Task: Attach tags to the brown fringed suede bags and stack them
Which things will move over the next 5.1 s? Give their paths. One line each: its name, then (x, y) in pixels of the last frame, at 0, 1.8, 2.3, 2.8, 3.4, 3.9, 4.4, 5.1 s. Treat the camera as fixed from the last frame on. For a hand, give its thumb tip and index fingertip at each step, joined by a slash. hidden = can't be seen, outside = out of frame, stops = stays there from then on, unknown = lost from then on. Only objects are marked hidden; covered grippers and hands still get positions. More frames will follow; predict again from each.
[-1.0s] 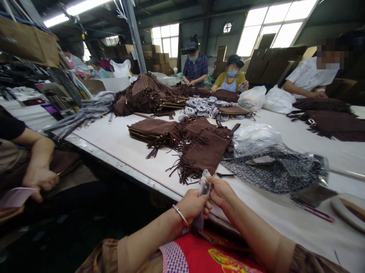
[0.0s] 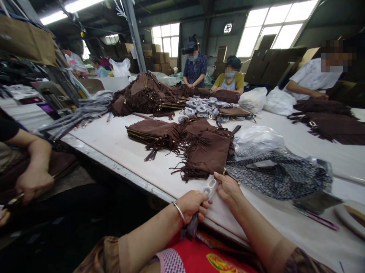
tassel in clear plastic sleeve: (201, 203) hidden hidden (212, 193) (206, 197) (206, 198) (206, 201) (204, 212)
right hand: (213, 171)/(216, 172) (263, 191)/(257, 181) (332, 183)/(328, 187) (325, 202)/(324, 207) (208, 193)/(213, 206) (205, 194)/(212, 205) (206, 196)/(212, 204) (210, 189)/(208, 195)

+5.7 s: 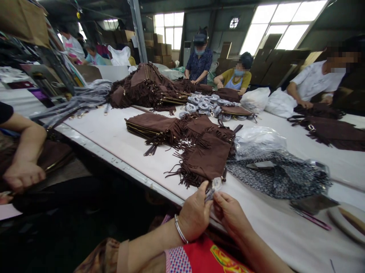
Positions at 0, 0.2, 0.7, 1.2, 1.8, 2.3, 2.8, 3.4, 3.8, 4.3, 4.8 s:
brown fringed suede bag: (205, 161) (205, 161) (205, 161) (205, 161) (209, 160) (200, 154) (206, 154) (208, 154) (204, 153) (211, 155) (204, 155)
tassel in clear plastic sleeve: (209, 196) (210, 196) (211, 197) (206, 203) (186, 192) (178, 166) stops
left hand: (210, 202)/(209, 186) (210, 201)/(214, 189) (213, 195)/(209, 203) (212, 202)/(210, 210) (203, 195)/(204, 181) (194, 173)/(199, 169) (213, 186)/(203, 180) (218, 179)/(220, 181) (216, 179)/(216, 181) (218, 185)/(219, 189) (216, 182)/(219, 185)
right hand: (215, 193)/(214, 201) (214, 192)/(212, 200) (216, 192)/(213, 205) (208, 203)/(206, 194) (227, 182)/(223, 175) unknown

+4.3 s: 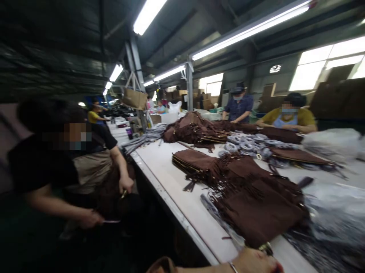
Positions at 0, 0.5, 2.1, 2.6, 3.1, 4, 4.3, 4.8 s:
brown fringed suede bag: (259, 209) (251, 206) (257, 205) (255, 205) (253, 204) (257, 209) (256, 209) (256, 205)
small clear plastic wrap: hidden hidden hidden hidden (319, 224) outside outside outside
left hand: (276, 261)/(278, 268) (272, 254)/(278, 261) (277, 254)/(280, 262) unknown

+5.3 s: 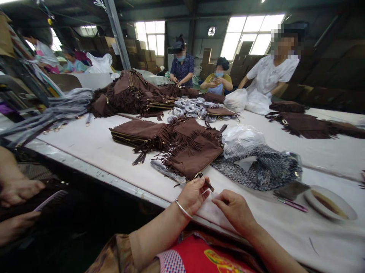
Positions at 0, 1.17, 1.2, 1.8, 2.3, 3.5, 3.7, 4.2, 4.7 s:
brown fringed suede bag: (194, 156) (194, 159) (194, 159) (194, 160) (194, 160) (192, 167) stops
small clear plastic wrap: (217, 206) (216, 209) (216, 209) (209, 202) (206, 192) (191, 208) (188, 210) (192, 210) (193, 212)
left hand: (205, 178)/(206, 179) (203, 181)/(205, 184) (203, 181)/(205, 184) (206, 183)/(208, 184) (201, 187)/(203, 185) (181, 192)/(181, 191) (188, 195)/(191, 202) (192, 191)/(193, 198) (197, 199)/(195, 198)
right hand: (215, 199)/(219, 206) (216, 199)/(218, 205) (216, 199)/(218, 205) (208, 190)/(208, 197) (202, 179)/(207, 190) (187, 190)/(187, 195) (187, 186)/(188, 196) (191, 189)/(190, 196) (193, 193)/(193, 197)

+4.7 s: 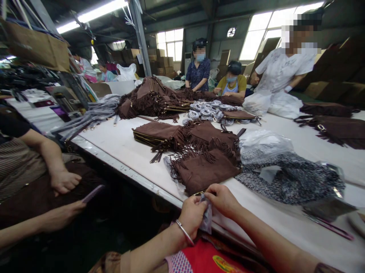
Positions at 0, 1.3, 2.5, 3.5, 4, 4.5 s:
small clear plastic wrap: (206, 213) (200, 199) hidden hidden hidden hidden
left hand: (210, 201)/(209, 200) (204, 197)/(207, 207) unknown

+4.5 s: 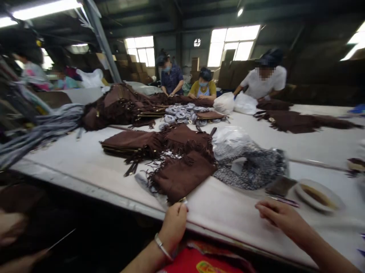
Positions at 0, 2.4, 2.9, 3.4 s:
small clear plastic wrap: hidden (185, 203) (188, 200) (192, 206)
right hand: (256, 206)/(256, 211) (185, 204)/(185, 204) (192, 193)/(195, 201) (192, 201)/(195, 208)

